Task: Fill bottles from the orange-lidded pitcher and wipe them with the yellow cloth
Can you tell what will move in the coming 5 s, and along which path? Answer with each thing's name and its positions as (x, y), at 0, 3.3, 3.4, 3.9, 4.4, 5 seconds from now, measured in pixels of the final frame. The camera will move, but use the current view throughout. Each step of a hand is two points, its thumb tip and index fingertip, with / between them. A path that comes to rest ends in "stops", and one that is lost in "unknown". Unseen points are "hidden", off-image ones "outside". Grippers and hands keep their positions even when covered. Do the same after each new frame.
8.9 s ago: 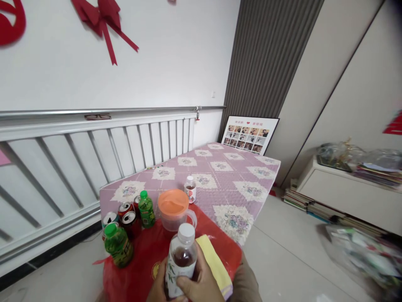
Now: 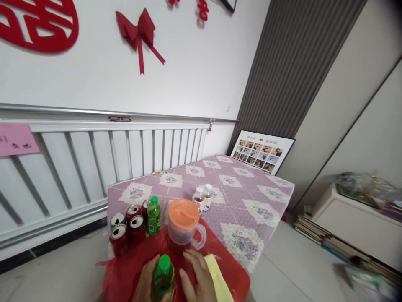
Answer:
green bottle cap: (164, 263) (162, 264) (162, 264) (161, 264) (173, 257) (191, 274)
right hand: (185, 270)/(184, 254) (160, 278)/(162, 252) (158, 277)/(166, 247) (160, 282)/(161, 251) (171, 267)/(171, 250) (186, 280)/(188, 262)

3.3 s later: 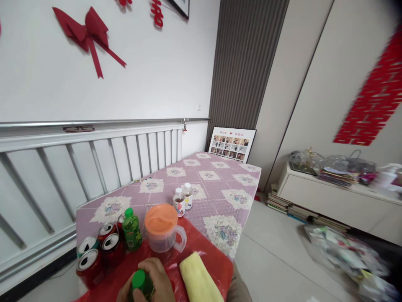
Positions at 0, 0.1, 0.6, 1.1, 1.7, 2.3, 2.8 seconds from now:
green bottle cap: (139, 279) (139, 279) (138, 279) (149, 268) (169, 279) (177, 280) (188, 293)
right hand: (138, 295)/(138, 266) (135, 295)/(142, 259) (139, 300)/(138, 264) (147, 279)/(146, 261) (164, 287)/(166, 267) (176, 291)/(175, 268) (194, 301)/(185, 282)

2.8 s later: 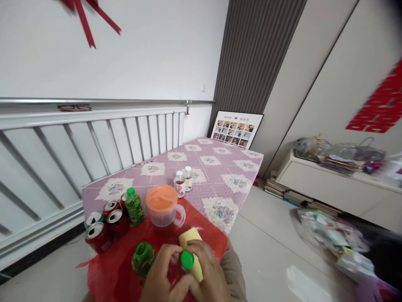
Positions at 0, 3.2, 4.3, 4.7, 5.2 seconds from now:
green bottle cap: (187, 260) (117, 260) stops
left hand: (183, 276)/(184, 256) (147, 271)/(145, 234) (152, 270)/(147, 239) stops

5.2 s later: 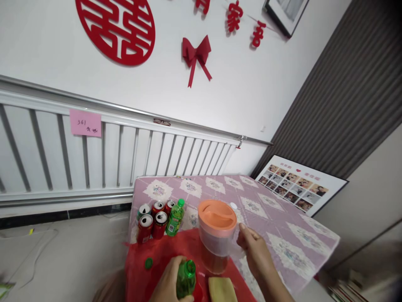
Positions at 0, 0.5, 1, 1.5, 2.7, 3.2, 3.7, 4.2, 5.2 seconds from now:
orange-lidded pitcher: (216, 235) (243, 278) (235, 283) (227, 277) (222, 273) (223, 273) stops
right hand: (239, 223)/(243, 241) (271, 256)/(281, 281) (260, 259)/(270, 283) (247, 256)/(262, 275) (238, 251)/(254, 268) unknown

